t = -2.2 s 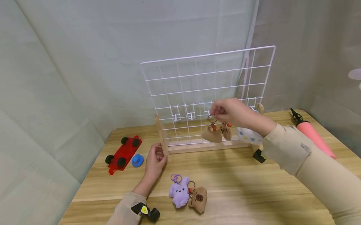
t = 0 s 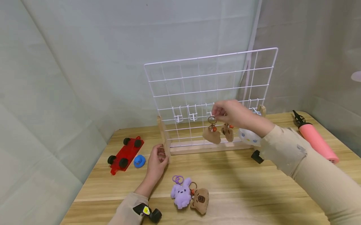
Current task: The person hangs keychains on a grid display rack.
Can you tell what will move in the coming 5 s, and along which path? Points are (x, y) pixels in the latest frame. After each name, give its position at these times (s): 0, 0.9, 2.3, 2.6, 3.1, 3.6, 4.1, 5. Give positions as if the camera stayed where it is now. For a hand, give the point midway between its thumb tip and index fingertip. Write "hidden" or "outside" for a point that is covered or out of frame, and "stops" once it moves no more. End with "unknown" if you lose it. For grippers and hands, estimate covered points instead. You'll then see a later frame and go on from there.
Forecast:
right hand: (209, 118) (213, 120) (199, 156) (197, 161) (193, 169) (189, 178) (188, 182) (186, 186)

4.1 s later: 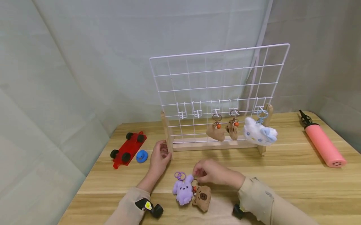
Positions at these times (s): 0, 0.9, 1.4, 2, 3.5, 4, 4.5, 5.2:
brown capybara plush keychain: (202, 198) (201, 199) (202, 199) (202, 199) (205, 192) (209, 179) (206, 165) (203, 147)
right hand: (190, 180) (188, 183) (189, 185) (192, 184) (194, 173) (197, 161) (198, 149) (197, 128)

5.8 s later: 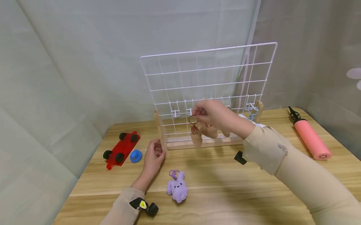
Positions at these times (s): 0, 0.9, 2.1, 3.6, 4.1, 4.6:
brown capybara plush keychain: (196, 137) (194, 133) stops
right hand: (189, 118) (186, 117) (187, 114) (176, 147) (171, 157) (170, 162)

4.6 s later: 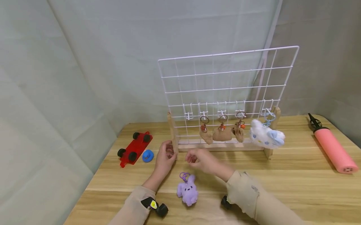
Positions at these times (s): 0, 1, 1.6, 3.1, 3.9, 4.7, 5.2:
purple bunny plush keychain: (188, 191) (189, 192) (189, 193) (190, 191) (196, 166) (192, 150) (190, 143)
right hand: (182, 164) (179, 177) (181, 178) (186, 170) (187, 156) (186, 132) (185, 123)

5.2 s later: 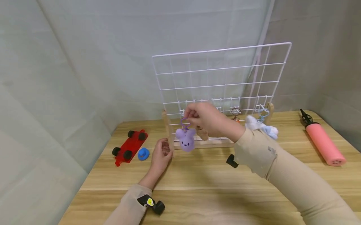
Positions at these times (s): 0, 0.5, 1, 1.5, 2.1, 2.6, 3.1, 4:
purple bunny plush keychain: (186, 140) (188, 135) (186, 133) stops
right hand: (181, 120) (181, 117) (179, 116) (180, 116) (180, 115) (180, 113) (182, 112) (202, 126)

